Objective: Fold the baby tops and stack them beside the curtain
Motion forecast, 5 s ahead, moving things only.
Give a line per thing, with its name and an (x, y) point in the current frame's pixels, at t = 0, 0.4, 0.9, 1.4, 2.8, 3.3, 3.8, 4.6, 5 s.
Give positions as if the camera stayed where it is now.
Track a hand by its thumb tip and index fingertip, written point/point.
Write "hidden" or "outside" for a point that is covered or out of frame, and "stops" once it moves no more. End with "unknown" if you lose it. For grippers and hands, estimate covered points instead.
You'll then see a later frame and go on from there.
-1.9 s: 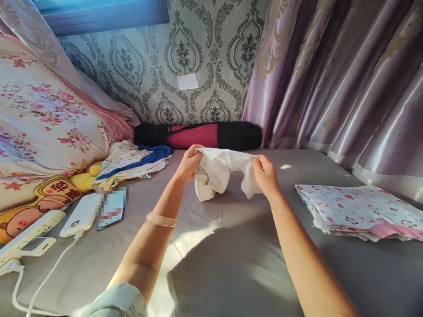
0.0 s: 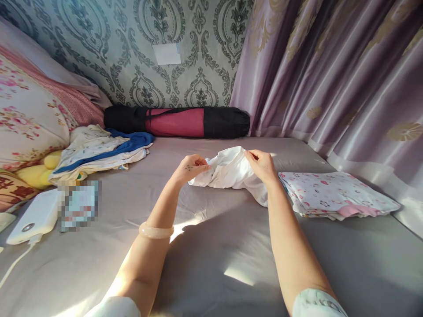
white baby top with bear print: (231, 172) (232, 171) (224, 171) (198, 181) (207, 158) (198, 199) (210, 214) (206, 200) (204, 186)
left hand: (212, 167)/(207, 166) (209, 169)/(208, 170) (198, 152)/(194, 155) (145, 132)/(150, 131) (169, 112)/(167, 114) (97, 91)/(101, 91) (187, 174)/(185, 175) (185, 160)/(185, 162) (185, 151)/(185, 152)
right hand: (245, 153)/(243, 156) (244, 153)/(242, 157) (246, 159)/(244, 161) (259, 141)/(252, 140) (266, 100)/(257, 103) (298, 102)/(286, 113) (233, 171)/(233, 174) (228, 162)/(228, 163) (226, 154)/(227, 155)

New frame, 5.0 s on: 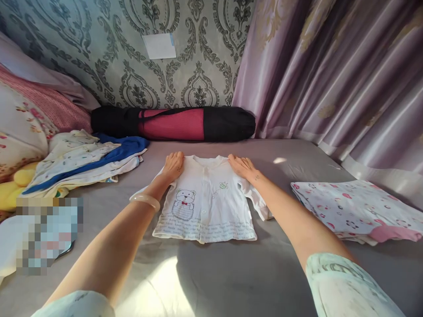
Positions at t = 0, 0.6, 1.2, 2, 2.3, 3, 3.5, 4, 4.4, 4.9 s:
left hand: (183, 159)/(183, 159) (192, 160)/(191, 160) (198, 162)/(198, 156) (232, 173)/(234, 168) (232, 172)/(233, 166) (242, 178)/(236, 167) (223, 175)/(225, 164) (170, 191)/(170, 180) (146, 194)/(137, 184) (148, 198)/(141, 199)
right hand: (230, 161)/(230, 161) (220, 159)/(220, 160) (252, 167)/(250, 170) (271, 187)/(272, 187) (270, 173)/(271, 174) (282, 175)/(277, 174) (238, 173)/(241, 167) (205, 173)/(213, 165) (208, 169)/(216, 162) (182, 172)/(180, 166)

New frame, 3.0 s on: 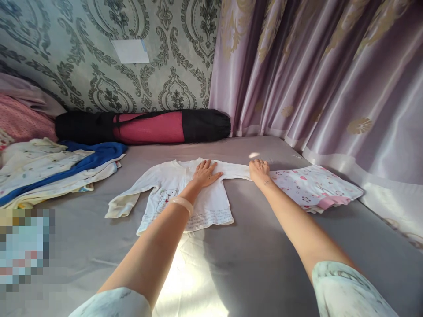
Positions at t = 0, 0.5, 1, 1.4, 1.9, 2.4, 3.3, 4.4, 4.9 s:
left hand: (221, 173)/(216, 164) (204, 171)/(206, 161) (152, 191)/(151, 181) (127, 198)/(116, 190) (129, 201)/(121, 204) (107, 201)/(113, 182) (104, 184)/(101, 186) (177, 173)/(179, 168) (179, 169)/(175, 161)
right hand: (255, 166)/(251, 166) (217, 169)/(220, 163) (186, 171)/(194, 163) (189, 168)/(197, 161) (163, 173)/(161, 167) (157, 175)/(163, 166) (159, 176)/(159, 165) (192, 173)/(198, 164) (197, 166)/(200, 158)

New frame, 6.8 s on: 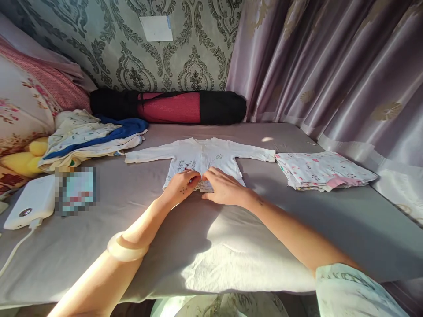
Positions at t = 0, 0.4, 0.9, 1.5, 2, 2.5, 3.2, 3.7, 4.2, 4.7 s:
left hand: (198, 178)/(202, 180) (200, 180)/(199, 182) (200, 180)/(198, 182) (208, 186)/(207, 191) (171, 177)/(165, 178) (173, 184)/(169, 179) (164, 184)/(165, 175) (158, 190)/(168, 185) (189, 180)/(191, 170) (191, 188)/(189, 170)
right hand: (205, 195)/(204, 183) (210, 182)/(209, 183) (214, 169)/(215, 169) (211, 170)/(212, 171) (229, 169)/(227, 172) (241, 189)/(239, 175) (247, 185)/(241, 175) (248, 188)/(238, 185) (213, 162)/(211, 155) (211, 189)/(208, 175)

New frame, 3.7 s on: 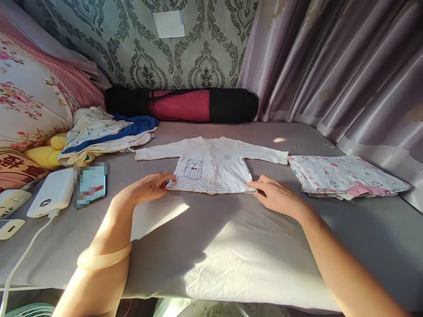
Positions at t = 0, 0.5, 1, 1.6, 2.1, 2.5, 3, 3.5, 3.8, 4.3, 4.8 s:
left hand: (165, 189)/(175, 184) (196, 181)/(198, 170) (198, 188)/(196, 170) (206, 195)/(209, 187) (210, 189)/(211, 189) (187, 175)/(190, 174) (187, 181)/(181, 170) (178, 175)/(182, 170) (172, 175)/(177, 167) (194, 179)/(200, 168) (200, 185)/(203, 177)
right hand: (257, 192)/(247, 188) (221, 163)/(220, 156) (218, 191)/(215, 176) (213, 188)/(212, 187) (217, 173)/(216, 179) (205, 178)/(207, 188) (182, 163)/(184, 154) (182, 157)/(186, 149) (179, 183)/(182, 170) (215, 164)/(210, 159) (212, 168)/(212, 158)

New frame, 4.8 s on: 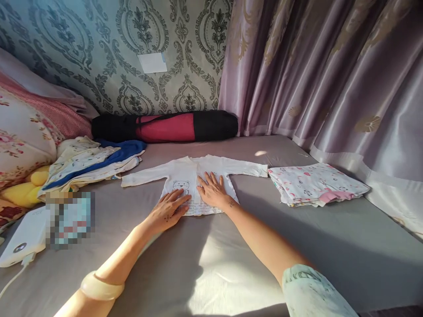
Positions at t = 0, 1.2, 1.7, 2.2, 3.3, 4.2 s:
white baby top with bear print: (196, 183) (198, 184) hidden hidden (206, 184) (199, 186)
left hand: (186, 207)/(190, 197) (209, 193)/(208, 182) (214, 173)/(212, 176) (224, 168)/(224, 162) (223, 163)/(219, 155) (194, 161)/(192, 159)
right hand: (198, 187)/(198, 177) (261, 168)/(260, 166) unknown

